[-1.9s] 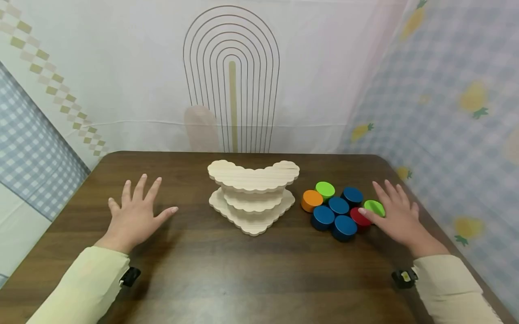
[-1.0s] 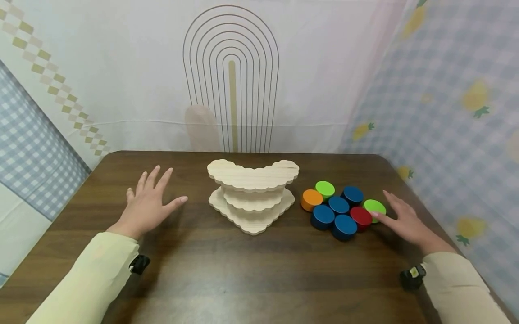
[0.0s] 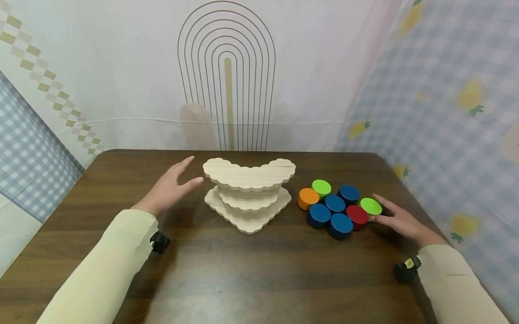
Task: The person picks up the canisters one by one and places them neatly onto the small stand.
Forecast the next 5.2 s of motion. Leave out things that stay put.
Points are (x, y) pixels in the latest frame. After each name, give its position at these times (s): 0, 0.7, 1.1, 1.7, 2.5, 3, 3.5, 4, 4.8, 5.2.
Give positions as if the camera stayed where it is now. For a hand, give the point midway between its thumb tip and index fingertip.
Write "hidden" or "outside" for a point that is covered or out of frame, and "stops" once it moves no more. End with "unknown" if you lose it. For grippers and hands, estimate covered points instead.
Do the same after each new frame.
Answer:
lime green canister: (370, 209) (370, 209) (371, 208) (380, 203) (365, 175) (333, 163) (307, 154) (280, 147) (245, 154) (234, 157)
left hand: (199, 167) (208, 163) (211, 164) stops
right hand: (372, 205) (370, 207) (372, 208) (380, 202) (365, 174) (333, 162) (307, 153) (280, 149) (246, 157) (234, 160)

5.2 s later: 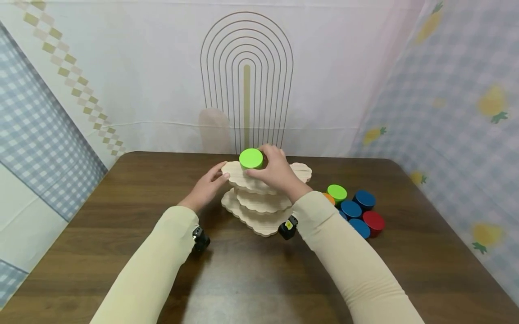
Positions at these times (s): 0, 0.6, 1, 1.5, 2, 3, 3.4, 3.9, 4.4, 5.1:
lime green canister: (251, 160) (241, 161) (237, 163) stops
right hand: (252, 163) (243, 164) (239, 165) (240, 163) (261, 167) (332, 186) (354, 195) (368, 204) (373, 213) (374, 221)

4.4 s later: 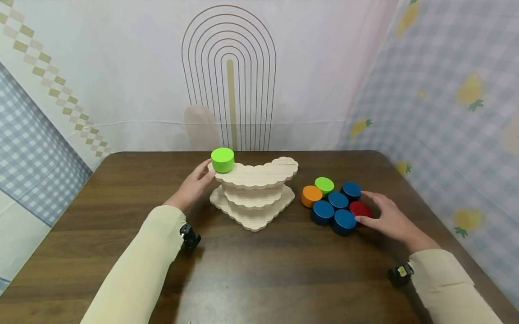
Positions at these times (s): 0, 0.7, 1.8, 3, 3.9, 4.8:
red canister: (360, 212) (361, 212) (369, 208) (337, 181) (293, 169) (262, 164)
right hand: (360, 204) (360, 212) (367, 207) (336, 181) (293, 170) (260, 167)

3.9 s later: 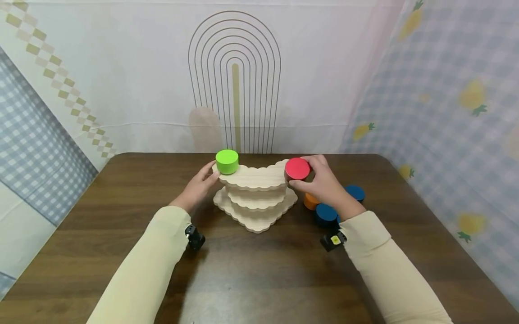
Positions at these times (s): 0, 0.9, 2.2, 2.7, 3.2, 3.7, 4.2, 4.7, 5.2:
red canister: (297, 171) (266, 166) (247, 169) stops
right hand: (296, 172) (264, 169) (247, 172) (247, 169) (255, 166) (274, 175) (304, 186) (326, 197) (343, 206)

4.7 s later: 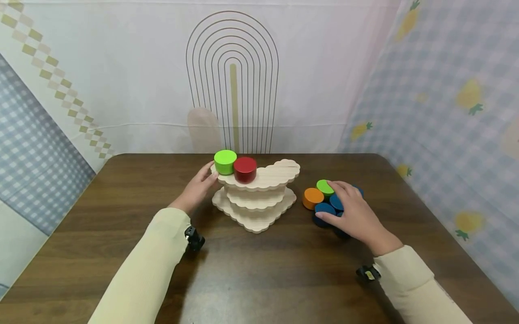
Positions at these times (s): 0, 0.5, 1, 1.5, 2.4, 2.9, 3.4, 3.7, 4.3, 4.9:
blue canister: (347, 222) (347, 222) (347, 222) (346, 225) (347, 224) (348, 218) (340, 207) (332, 197) (316, 181) (293, 171)
right hand: (324, 197) (342, 205) (347, 217) (346, 222) (345, 224) (345, 217) (338, 206) (330, 197) (314, 180) (293, 172)

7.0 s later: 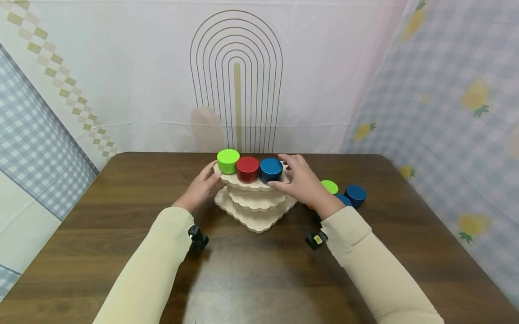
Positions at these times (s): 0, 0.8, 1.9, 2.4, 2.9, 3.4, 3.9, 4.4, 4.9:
blue canister: (355, 196) (355, 196) (355, 196) (355, 196) (355, 196) (355, 196) (359, 193) (361, 194) (367, 188)
right hand: (276, 169) (298, 186) (339, 192) (356, 189) (362, 190) (359, 190) (359, 192) (359, 194) (364, 188)

